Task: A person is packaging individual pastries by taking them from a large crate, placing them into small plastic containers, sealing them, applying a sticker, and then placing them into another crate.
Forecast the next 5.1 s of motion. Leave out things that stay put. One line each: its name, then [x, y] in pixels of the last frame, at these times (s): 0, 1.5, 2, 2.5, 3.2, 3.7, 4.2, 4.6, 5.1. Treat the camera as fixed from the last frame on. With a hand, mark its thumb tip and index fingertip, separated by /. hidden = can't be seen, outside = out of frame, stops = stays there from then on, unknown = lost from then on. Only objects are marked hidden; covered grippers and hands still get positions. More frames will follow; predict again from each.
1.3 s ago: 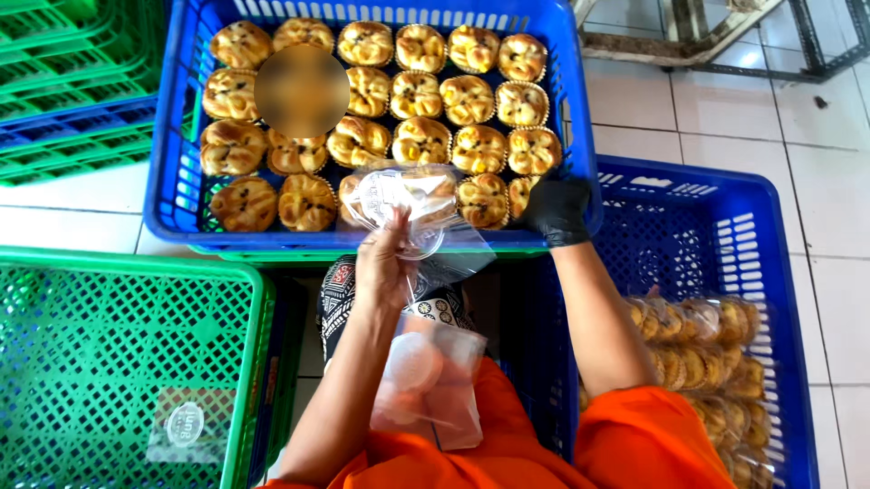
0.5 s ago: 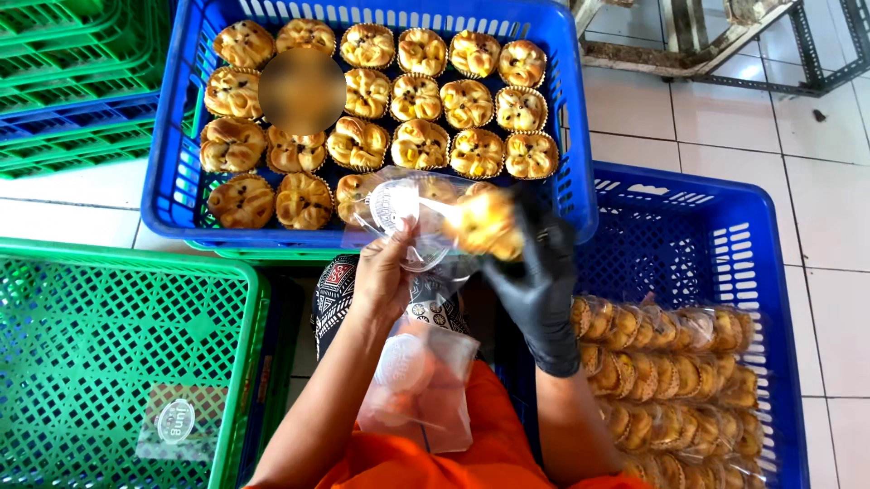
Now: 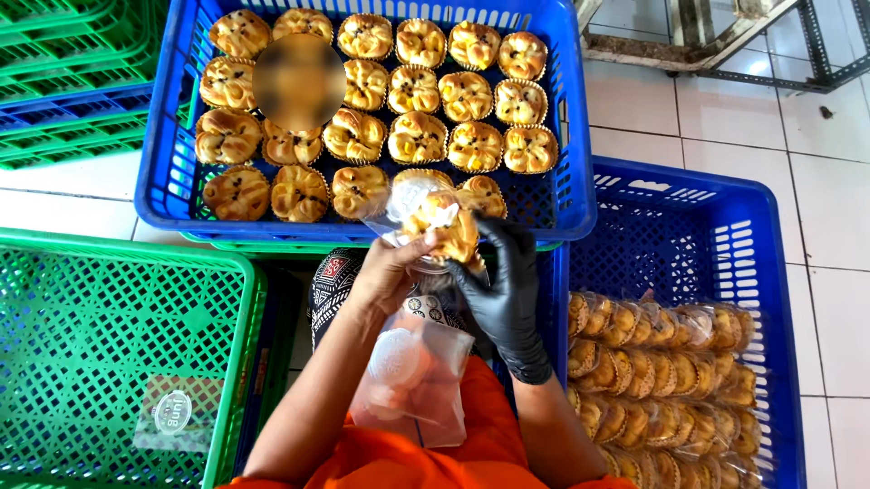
golden pastry in paper cup: [443, 225] [550, 182] [531, 199] stops
golden pastry in paper cup: [481, 198] [481, 198] [481, 198] [486, 171] [442, 243] [451, 246] [486, 199] [498, 197] [493, 196]
clear plastic bag with round logo: [420, 215] [553, 178] [531, 197] stops
clear plastic bag with round logo: hidden [437, 268] [393, 238] [388, 200] [407, 212] [430, 233] [489, 206] [496, 195] [492, 192]
left hand: [444, 232]/[440, 223] [433, 271]/[381, 194] [384, 255]/[385, 257] [377, 209]/[386, 212] [434, 233]/[427, 232] [467, 267]/[467, 255] [450, 311]/[451, 293] [357, 362]/[342, 372] [343, 346]/[353, 341]
right hand: [447, 258]/[478, 217] [571, 179]/[623, 147] [524, 191]/[584, 131] [469, 198]/[513, 154] [435, 268]/[452, 223] [445, 275]/[457, 216] [507, 227]/[507, 203] [527, 213]/[511, 189] [437, 253]/[438, 221]

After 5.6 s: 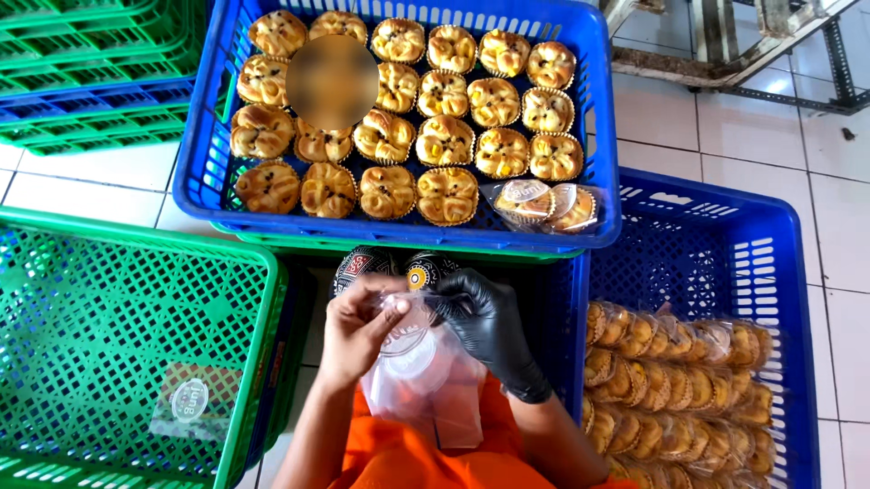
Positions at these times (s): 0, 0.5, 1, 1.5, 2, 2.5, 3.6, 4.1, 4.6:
golden pastry in paper cup: [447, 196] [447, 196] [436, 188] [458, 216] [434, 252] [430, 272] [464, 198] stops
clear plastic bag with round logo: [406, 326] [429, 275] [350, 208] [364, 208] [392, 232] [406, 250] [462, 193] stops
clear plastic bag with round logo: hidden [407, 350] [393, 283] [420, 284] [413, 340] [406, 354] [402, 335] [398, 332] [330, 232]
left hand: [411, 305]/[403, 287] [436, 343]/[438, 312] [370, 240]/[378, 251] [394, 239]/[398, 237] [436, 269]/[431, 256] [430, 285]/[429, 268] [394, 291]/[391, 284] [377, 322]/[386, 307] [333, 243]/[336, 251]
right hand: [423, 302]/[427, 291] [437, 273]/[437, 264] [448, 195]/[467, 168] [457, 236]/[494, 196] [431, 287]/[457, 219] [437, 328]/[431, 250] [435, 278]/[434, 217] [405, 311]/[403, 295] [364, 198]/[408, 141]

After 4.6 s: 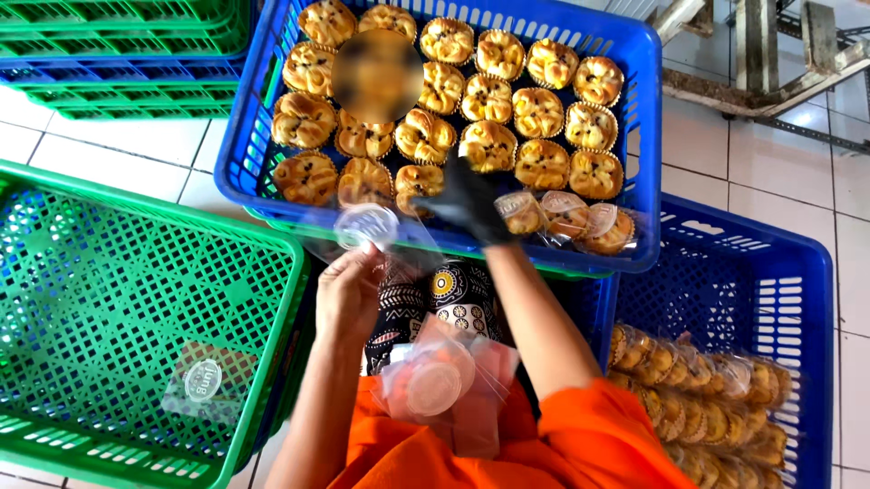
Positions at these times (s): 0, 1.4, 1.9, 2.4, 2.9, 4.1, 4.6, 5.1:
golden pastry in paper cup: [420, 189] [474, 263] [474, 284] [445, 244] [461, 208] stops
clear plastic bag with round logo: [371, 234] [418, 221] [442, 243] [445, 240] [458, 204] hidden [461, 200] [461, 200]
clear plastic bag with round logo: hidden hidden hidden hidden [433, 367] [454, 214] [373, 255] [300, 229]
clear plastic bag with round logo: hidden hidden hidden hidden hidden [330, 308] [349, 354] [339, 283]
left hand: [373, 245]/[375, 253] [453, 263]/[448, 236] [465, 291]/[466, 277] [488, 294]/[487, 292] [410, 354]/[402, 358] [310, 290]/[329, 295] [366, 303]/[385, 255] [320, 242]/[329, 243]
right hand: [402, 200]/[450, 147] [465, 288]/[494, 244] [456, 320]/[455, 256] [465, 262]/[469, 260] [478, 222]/[481, 209] [477, 228]/[469, 238] [400, 246]/[390, 252] [359, 188]/[392, 190]

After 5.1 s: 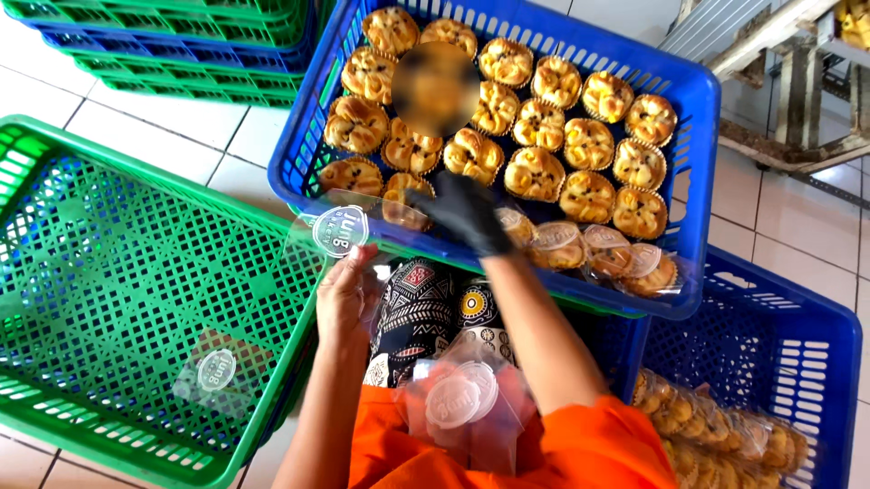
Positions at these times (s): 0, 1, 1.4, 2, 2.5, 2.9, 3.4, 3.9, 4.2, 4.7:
golden pastry in paper cup: [408, 200] [540, 249] [531, 240] [549, 246] [556, 273] [570, 285] [549, 295] [526, 294] [510, 303] [494, 258]
clear plastic bag with round logo: [343, 234] [427, 231] [431, 242] [431, 242] [442, 255] [462, 254] [454, 254] [483, 255] [489, 277] [496, 256]
clear plastic bag with round logo: [374, 292] [438, 327] [450, 337] [444, 328] [440, 330] [460, 336] [460, 332] hidden hidden hidden
left hand: [361, 250]/[369, 251] [400, 249]/[415, 245] [420, 256]/[439, 245] [427, 258]/[446, 256] [437, 278]/[438, 280] [456, 269]/[471, 276] [455, 275]/[470, 275] [491, 292]/[486, 290] [480, 297]/[473, 309] [511, 310]/[509, 320]
right hand: [402, 198]/[432, 203] [515, 267]/[575, 222] [521, 259]/[566, 222] [536, 259]/[579, 229] [532, 281]/[582, 257] [558, 290]/[594, 279] [536, 308]/[571, 278] [508, 314]/[544, 277] [518, 343]/[550, 291] [521, 275]/[520, 266]

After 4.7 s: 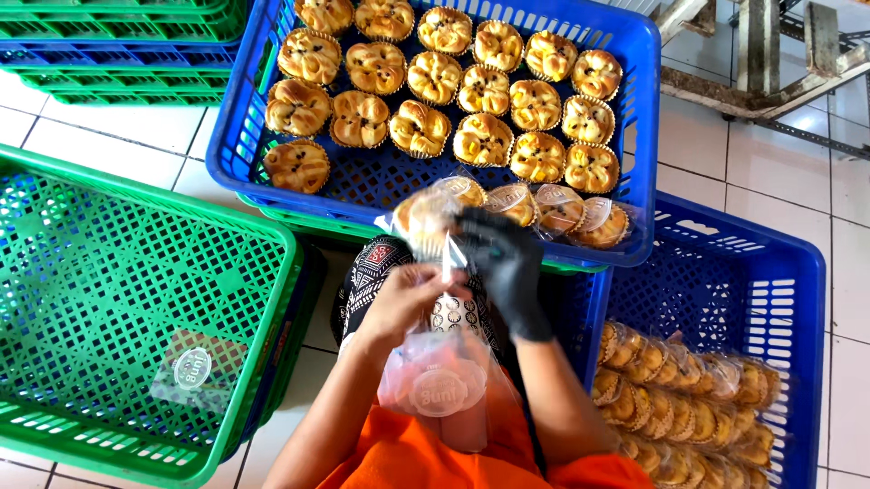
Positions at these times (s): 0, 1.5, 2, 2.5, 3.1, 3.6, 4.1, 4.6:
golden pastry in paper cup: [427, 220] hidden [421, 174] stops
golden pastry in paper cup: [296, 166] [378, 147] [399, 239] [409, 244] [416, 258] [413, 235] [379, 175] [380, 172]
clear plastic bag with round logo: [427, 217] hidden [421, 167] stops
clear plastic bag with round logo: hidden [285, 221] [337, 228] [371, 225] [403, 234] [412, 232] [376, 174] [375, 169]
left hand: [457, 273]/[460, 284] [255, 225]/[265, 227] [321, 230]/[326, 231] [394, 241]/[392, 230] [407, 250]/[413, 259] [434, 274]/[434, 296] [412, 348]/[400, 321] [401, 323]/[416, 319]
right hand: [461, 236]/[455, 226] [355, 175]/[399, 98] [389, 270]/[408, 205] [411, 280]/[428, 223] [409, 290]/[426, 232] [421, 263]/[433, 252] [380, 187]/[371, 167] [450, 299]/[453, 247]

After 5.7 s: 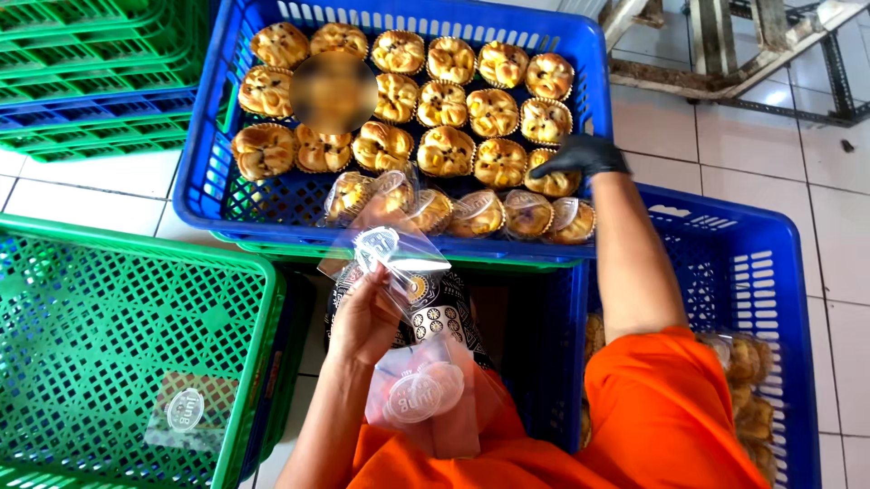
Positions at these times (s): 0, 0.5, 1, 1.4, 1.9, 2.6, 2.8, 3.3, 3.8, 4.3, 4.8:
golden pastry in paper cup: [552, 173] [534, 170] [463, 265] [456, 271] [429, 273] [338, 279] [281, 209] [302, 199] stops
golden pastry in paper cup: [500, 162] [500, 162] [500, 162] [500, 162] [500, 162] [500, 162] [500, 162] [500, 162] [500, 162] [500, 162] [516, 140]
clear plastic bag with round logo: [382, 255] [376, 237] [379, 243] [359, 245] [386, 244] [334, 278] [279, 209] [298, 197] stops
clear plastic bag with round logo: hidden hidden hidden hidden hidden hidden hidden [399, 375] [467, 303] [394, 238] [376, 219]
left hand: [381, 269]/[383, 276] [385, 249]/[392, 247] [386, 257]/[394, 251] [371, 260]/[381, 253] [422, 272]/[416, 260] [389, 302]/[386, 302] [337, 307]/[376, 309] [369, 353]/[374, 350] [411, 344]/[397, 346] [392, 252]/[409, 257] [376, 225]/[392, 227]
right hand: [527, 175]/[561, 148] [519, 193]/[543, 140] [457, 286]/[508, 238] [451, 287]/[495, 257] [423, 297]/[459, 260] [379, 294]/[357, 276] [320, 213]/[304, 190] [349, 241]/[338, 208] [490, 282]/[484, 277] [457, 202]/[461, 185] [495, 163]/[548, 112]

